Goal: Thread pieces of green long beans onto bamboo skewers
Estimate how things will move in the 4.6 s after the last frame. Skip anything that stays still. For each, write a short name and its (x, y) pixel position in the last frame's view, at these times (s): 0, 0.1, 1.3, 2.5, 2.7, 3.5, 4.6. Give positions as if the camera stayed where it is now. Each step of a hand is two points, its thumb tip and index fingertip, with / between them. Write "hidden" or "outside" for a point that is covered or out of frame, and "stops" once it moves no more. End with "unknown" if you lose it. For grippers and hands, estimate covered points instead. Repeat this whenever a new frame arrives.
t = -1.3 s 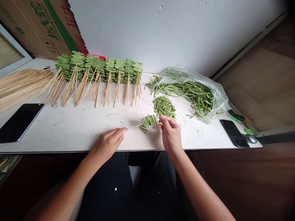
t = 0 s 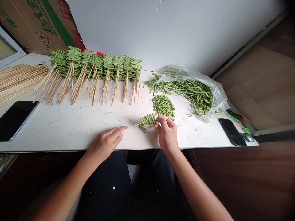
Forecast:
bamboo skewer loaded with bean pieces: (142, 123) (142, 123) (142, 124) (134, 113) (138, 116) (140, 121) (141, 121)
short green bean piece: hidden hidden hidden (153, 117) (159, 114) stops
left hand: (122, 134)/(128, 127) (121, 134)/(127, 128) (121, 134)/(128, 128) (117, 129)/(122, 124) (119, 130)/(124, 126) (121, 132)/(126, 129) (121, 132)/(126, 129)
right hand: (160, 116)/(158, 120) (159, 116)/(158, 120) (157, 118)/(157, 121) (154, 118)/(152, 117) (160, 114)/(158, 111) stops

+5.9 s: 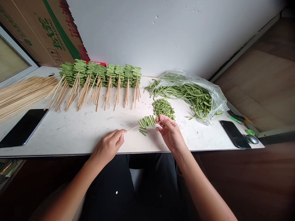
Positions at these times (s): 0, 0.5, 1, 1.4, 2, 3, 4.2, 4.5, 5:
bamboo skewer loaded with bean pieces: (141, 125) (141, 125) (141, 125) (141, 125) (141, 124) (141, 125) (141, 124) (138, 120) (135, 117)
right hand: (161, 118)/(160, 117) (160, 119)/(160, 116) (162, 118)/(160, 116) (161, 118)/(161, 117) (162, 117)/(160, 116) (159, 119)/(158, 119) (163, 117)/(158, 117) (165, 117)/(158, 116) (143, 132)/(143, 131)

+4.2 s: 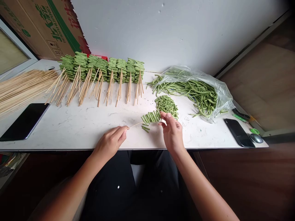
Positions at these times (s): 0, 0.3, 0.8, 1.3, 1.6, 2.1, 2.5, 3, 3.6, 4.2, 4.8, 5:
bamboo skewer loaded with bean pieces: (144, 121) (141, 117) (138, 114) (139, 115) (139, 115) (139, 116) (142, 119) (143, 120) (143, 120) stops
short green bean piece: (146, 128) (146, 128) (146, 128) (146, 126) (147, 127) (164, 117) (166, 115) (163, 115) stops
right hand: (168, 114)/(162, 114) (169, 114)/(162, 113) (146, 129)/(145, 127) (149, 128)/(143, 126) (150, 127)/(146, 128) (164, 114)/(163, 115) (168, 114)/(167, 111) (166, 115)/(165, 112) (166, 114)/(164, 113) (164, 116)/(165, 113) stops

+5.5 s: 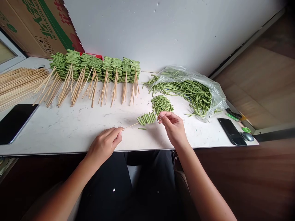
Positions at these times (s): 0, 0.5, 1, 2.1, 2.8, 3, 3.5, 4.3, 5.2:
bamboo skewer loaded with bean pieces: (140, 122) (139, 123) (139, 122) (139, 121) (135, 116) (134, 116) (135, 117) (136, 117) (139, 122)
short green bean piece: hidden hidden hidden hidden (143, 126) (142, 125) (155, 117) (158, 116) (159, 115)
right hand: (160, 115)/(159, 114) (158, 115)/(157, 116) (157, 115)/(156, 116) (160, 118)/(156, 113) (143, 127)/(141, 126) (145, 126)/(142, 125) (156, 117)/(155, 118) (159, 116)/(159, 113) (160, 115)/(158, 112)

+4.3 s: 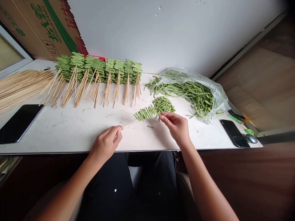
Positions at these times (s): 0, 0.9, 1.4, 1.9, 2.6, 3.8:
bamboo skewer loaded with bean pieces: (138, 118) (141, 122) (141, 122) (141, 122) stops

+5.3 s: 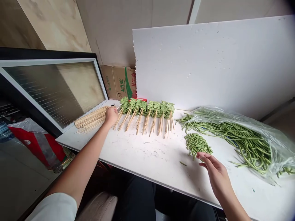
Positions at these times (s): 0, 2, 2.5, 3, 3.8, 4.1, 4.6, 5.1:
bare bamboo skewer: hidden hidden hidden hidden hidden (107, 100) (174, 153) (177, 162)
short green bean piece: (183, 163) (183, 163) (183, 163) (183, 163) (183, 163) (182, 162) (207, 162) (203, 162)
left hand: (117, 110)/(118, 111) (95, 127)/(94, 128) (94, 127)/(94, 128) unknown

